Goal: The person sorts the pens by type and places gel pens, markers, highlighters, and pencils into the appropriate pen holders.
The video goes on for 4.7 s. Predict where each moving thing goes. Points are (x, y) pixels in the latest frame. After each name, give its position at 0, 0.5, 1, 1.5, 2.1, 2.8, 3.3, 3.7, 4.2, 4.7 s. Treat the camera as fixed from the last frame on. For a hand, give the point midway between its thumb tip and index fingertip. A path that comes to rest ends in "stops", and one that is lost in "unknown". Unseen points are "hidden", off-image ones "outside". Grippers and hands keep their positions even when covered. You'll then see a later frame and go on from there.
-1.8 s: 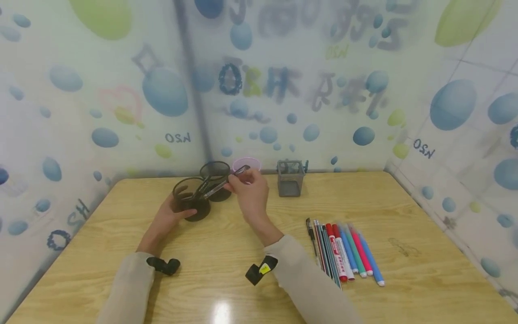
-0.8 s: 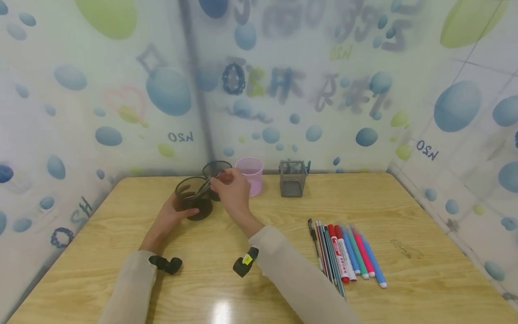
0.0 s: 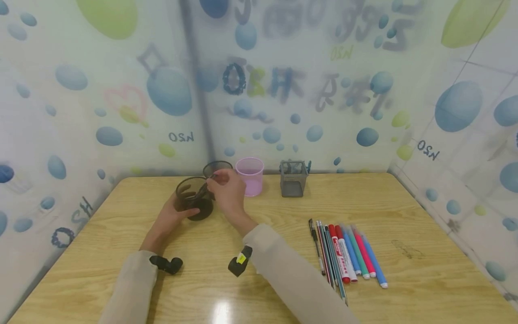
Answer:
right hand: (206, 177) (204, 179) (204, 182) (219, 197) (259, 204) (307, 216) (309, 228) (303, 231) (300, 237) (300, 235)

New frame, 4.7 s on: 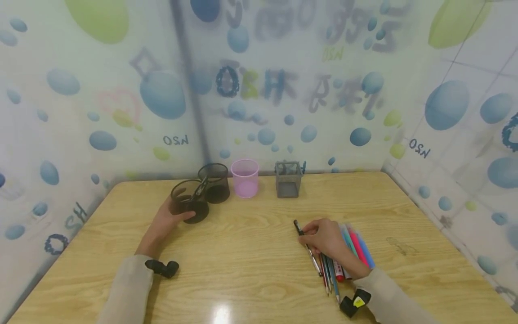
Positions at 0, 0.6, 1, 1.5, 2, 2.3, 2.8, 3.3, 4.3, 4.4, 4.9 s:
black gel pen: (308, 247) (296, 228) (273, 209) (242, 198) (227, 186) (215, 182) (205, 184) (197, 190) stops
right hand: (296, 235) (287, 216) (269, 199) (244, 193) (227, 186) (215, 182) (207, 177) (199, 181) stops

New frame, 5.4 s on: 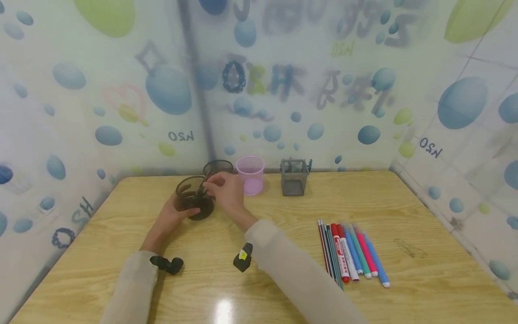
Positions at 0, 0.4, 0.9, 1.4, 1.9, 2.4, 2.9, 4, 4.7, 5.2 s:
round black mesh pen holder: (196, 197) (195, 197) (195, 197) (194, 197) (196, 196) (188, 193) (184, 186) (178, 179) stops
red striped pencil: (324, 253) (324, 253) (324, 253) (324, 253) (324, 253) (324, 253) (324, 253) (324, 253) (341, 251) (342, 253)
left hand: (190, 197) (191, 197) (190, 196) (187, 195) (192, 195) (183, 191) (178, 186) (171, 179) stops
right hand: (201, 183) (204, 178) (204, 180) (215, 178) (257, 189) (306, 210) (323, 231) (319, 241) stops

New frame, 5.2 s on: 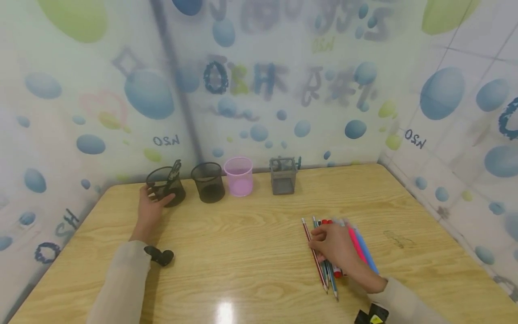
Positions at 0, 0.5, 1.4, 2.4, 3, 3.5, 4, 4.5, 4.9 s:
round black mesh pen holder: (209, 182) (209, 182) (208, 182) (205, 189) (211, 201) stops
red striped pencil: (314, 254) (315, 254) (314, 256) (306, 226) (282, 194) (260, 178) (239, 177) (229, 186) (223, 192)
left hand: (157, 188) (160, 192) (198, 182) (199, 191) (204, 204) stops
right hand: (306, 239) (303, 241) (301, 246) (299, 213) (281, 187) (261, 172) (241, 172) (228, 183) (226, 183)

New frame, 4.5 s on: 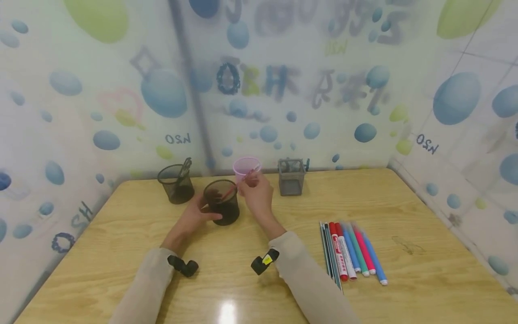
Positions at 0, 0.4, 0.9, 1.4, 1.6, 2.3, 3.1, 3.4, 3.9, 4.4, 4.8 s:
red striped pencil: (239, 184) (233, 190) stops
right hand: (237, 181) (235, 182) (236, 183) (236, 183) (236, 183) (236, 183) (237, 182) (237, 181) (253, 178) (283, 193) (308, 208)

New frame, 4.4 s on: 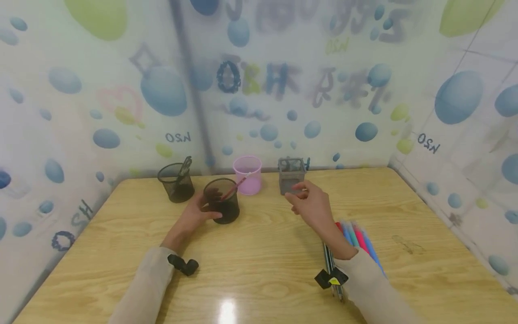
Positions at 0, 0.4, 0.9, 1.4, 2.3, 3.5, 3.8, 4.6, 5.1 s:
blue striped pencil: (327, 257) (327, 257) (327, 257) (325, 258) (323, 258) (321, 254) (319, 242) (299, 213) (291, 198)
right hand: (284, 192) (308, 208) (320, 229) (316, 235) (309, 242) (311, 235) (311, 224) (297, 198) (296, 183)

